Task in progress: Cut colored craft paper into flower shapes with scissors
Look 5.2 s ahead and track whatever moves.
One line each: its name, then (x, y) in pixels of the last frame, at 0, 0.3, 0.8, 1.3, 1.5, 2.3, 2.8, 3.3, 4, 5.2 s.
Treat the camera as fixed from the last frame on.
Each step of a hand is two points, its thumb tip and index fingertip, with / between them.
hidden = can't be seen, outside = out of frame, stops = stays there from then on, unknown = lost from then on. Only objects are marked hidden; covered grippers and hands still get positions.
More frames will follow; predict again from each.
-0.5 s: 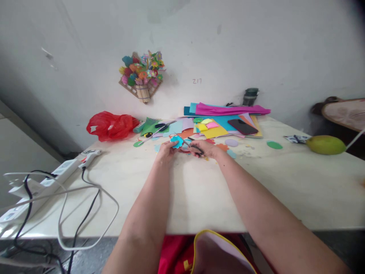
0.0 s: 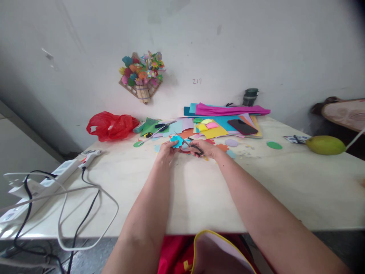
blue paper flower: (177, 141) (178, 140) (178, 138) (178, 139) (177, 139) (177, 138) (180, 140) (186, 146) (185, 143) (178, 139)
black-handled scissors: (190, 145) (190, 144) (187, 142) (186, 142) (185, 142) (184, 142) (197, 137) (197, 136) (194, 135) (190, 143)
left hand: (178, 142)/(176, 140) (179, 140)/(176, 139) (181, 137)/(177, 139) (180, 138)/(176, 142) (179, 138)/(176, 142) (178, 138)/(175, 142) (183, 139)/(180, 140) (190, 146)/(187, 146) (187, 143)/(184, 142) (180, 140)/(177, 140)
right hand: (186, 151)/(190, 150) (185, 150)/(189, 150) (186, 145)/(189, 148) (180, 144)/(186, 148) (179, 144)/(185, 148) (177, 145)/(182, 147) (187, 138)/(192, 138) (190, 142)/(192, 136) (189, 141)/(191, 135) (185, 146)/(191, 150)

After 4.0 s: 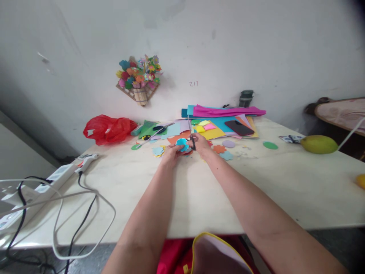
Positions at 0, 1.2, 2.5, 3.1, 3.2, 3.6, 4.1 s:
blue paper flower: (182, 145) (176, 141) stops
black-handled scissors: (192, 137) (188, 145) stops
left hand: (185, 145)/(182, 144) (178, 142)/(175, 142) stops
right hand: (187, 143)/(189, 137) (183, 148)/(189, 152) stops

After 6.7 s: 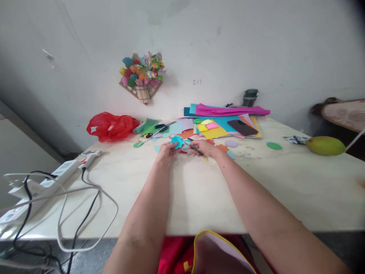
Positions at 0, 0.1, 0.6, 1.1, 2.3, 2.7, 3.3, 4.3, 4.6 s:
black-handled scissors: (190, 147) (191, 147) (189, 143) (187, 142) (184, 143) (182, 143) (184, 142) (188, 141) (188, 141)
right hand: (186, 155)/(188, 151) (186, 155)/(188, 150) (186, 148)/(190, 150) (183, 144)/(188, 148) (178, 141)/(183, 147) (176, 141)/(180, 147) (176, 142)/(182, 146) (183, 144)/(188, 148) (182, 144)/(188, 148)

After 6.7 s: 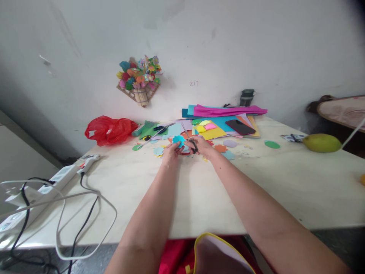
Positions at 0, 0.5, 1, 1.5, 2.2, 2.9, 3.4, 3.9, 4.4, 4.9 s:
blue paper flower: (179, 141) (186, 147) (186, 144) (181, 141) (177, 140) stops
left hand: (181, 142)/(178, 142) (189, 149)/(187, 146) (188, 146)/(186, 145) (182, 142)/(179, 143) (179, 139)/(174, 143) (179, 140)/(175, 142) (178, 140)/(175, 143) (178, 141)/(173, 144) (177, 140)/(173, 142) (177, 141)/(174, 141)
right hand: (182, 143)/(188, 144) (189, 143)/(191, 137) (190, 142)/(191, 137) (187, 142)/(190, 140) (183, 148)/(187, 151) (181, 148)/(187, 151) (181, 148)/(187, 150) (181, 149)/(187, 150) (182, 151)/(186, 151) (183, 152)/(187, 151)

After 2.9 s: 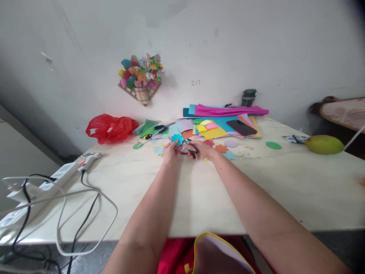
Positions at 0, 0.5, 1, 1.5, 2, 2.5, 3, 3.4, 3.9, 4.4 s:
right hand: (181, 147)/(187, 150) (181, 147)/(187, 150) (182, 148)/(187, 150) (182, 150)/(187, 151) stops

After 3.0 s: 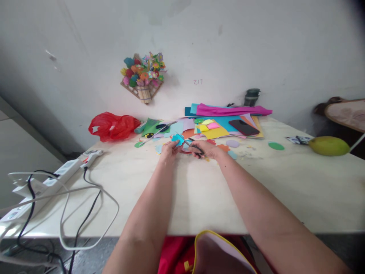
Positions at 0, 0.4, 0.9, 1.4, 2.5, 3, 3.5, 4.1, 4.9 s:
black-handled scissors: (190, 145) (191, 145) (191, 146) (191, 144) (188, 142) (186, 142) (185, 142) stops
right hand: (186, 151)/(191, 152) (186, 152)/(190, 152) (186, 152)/(190, 151) (184, 152)/(189, 150) (182, 147)/(188, 148) (181, 146)/(186, 148) (180, 145)/(185, 148) (179, 143)/(184, 148) (178, 141)/(182, 147)

